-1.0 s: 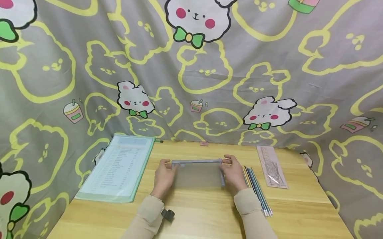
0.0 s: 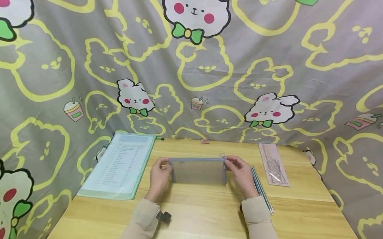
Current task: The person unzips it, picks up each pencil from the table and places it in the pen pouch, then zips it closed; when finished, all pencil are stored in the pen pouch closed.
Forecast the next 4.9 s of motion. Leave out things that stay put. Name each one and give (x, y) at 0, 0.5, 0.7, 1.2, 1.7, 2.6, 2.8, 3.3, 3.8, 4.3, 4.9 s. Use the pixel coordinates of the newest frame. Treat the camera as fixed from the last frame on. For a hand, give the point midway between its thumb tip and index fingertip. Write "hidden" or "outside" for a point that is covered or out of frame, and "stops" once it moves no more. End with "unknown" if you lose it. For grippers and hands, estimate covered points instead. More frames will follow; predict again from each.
gray mesh zipper pen pouch: (199, 171) (199, 171) (200, 172) (202, 173) (204, 176) (209, 179) (209, 180) (209, 181) (206, 180) (205, 177) (208, 175)
left hand: (171, 165) (170, 165) (172, 165) (175, 159) (220, 154) (223, 163) (223, 164) (217, 167) (202, 170) (184, 169) (172, 168)
right hand: (227, 160) (227, 162) (228, 163) (229, 165) (230, 166) (231, 166) (231, 166) (232, 166) (233, 167) (235, 166) (239, 164)

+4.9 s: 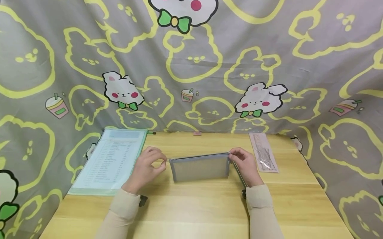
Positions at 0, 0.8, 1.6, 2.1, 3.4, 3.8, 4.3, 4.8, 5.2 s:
gray mesh zipper pen pouch: (200, 167) (199, 166) (203, 164) (205, 168) (206, 180) (203, 179) stops
left hand: (164, 162) (161, 159) (198, 161) (196, 165) (194, 173) (184, 169) (186, 170) (189, 173) (189, 172)
right hand: (230, 155) (228, 158) (230, 158) (231, 161) (214, 170) (220, 166) (220, 166) (219, 167) (222, 168)

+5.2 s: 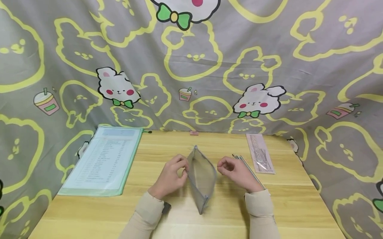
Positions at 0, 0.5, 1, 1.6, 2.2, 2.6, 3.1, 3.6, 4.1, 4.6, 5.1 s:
yellow pencil: hidden hidden hidden (253, 175) (253, 176) (252, 171) (224, 173) (208, 174) (207, 172) (206, 174) (203, 176)
right hand: (220, 169) (249, 162) (254, 165) (253, 169) (253, 172) (252, 162) (222, 165) (206, 167) (206, 164) (204, 167) (202, 170)

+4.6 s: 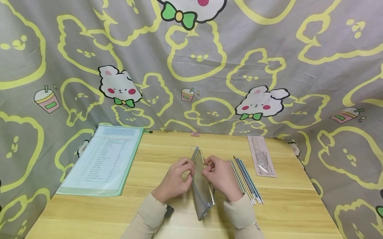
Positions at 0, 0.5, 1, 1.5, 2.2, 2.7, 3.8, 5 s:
yellow pencil: (208, 176) (204, 178) (204, 180) (196, 180) stops
light blue pencil: hidden hidden hidden hidden hidden (252, 182) (250, 183) (216, 181)
right hand: (206, 169) (203, 172) (204, 171) (216, 166) (251, 166) (252, 172) (250, 181) (215, 174)

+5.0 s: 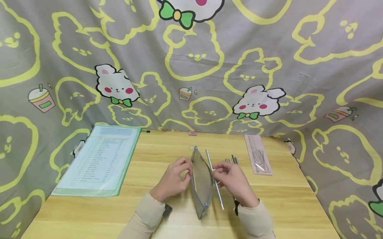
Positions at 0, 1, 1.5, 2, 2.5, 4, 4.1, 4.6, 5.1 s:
light blue pencil: (215, 179) (202, 179) (197, 180) (195, 180) (195, 180) (195, 179) (195, 179) (195, 180) hidden
light blue pencil: hidden (243, 179) (243, 179) (243, 179) (243, 179) (245, 176) (245, 174) (226, 171) (211, 184)
right hand: (213, 172) (202, 170) (203, 169) (227, 162) (248, 166) (244, 175) (243, 171) (225, 167) (207, 177)

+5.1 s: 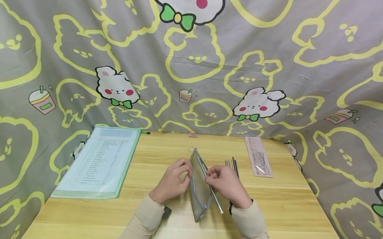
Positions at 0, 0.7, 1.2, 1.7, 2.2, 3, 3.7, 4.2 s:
light blue pencil: (211, 187) (204, 183) (203, 185) (196, 186) stops
right hand: (207, 180) (204, 177) (203, 176) (202, 175) (228, 165) (240, 170) (238, 179) (239, 176)

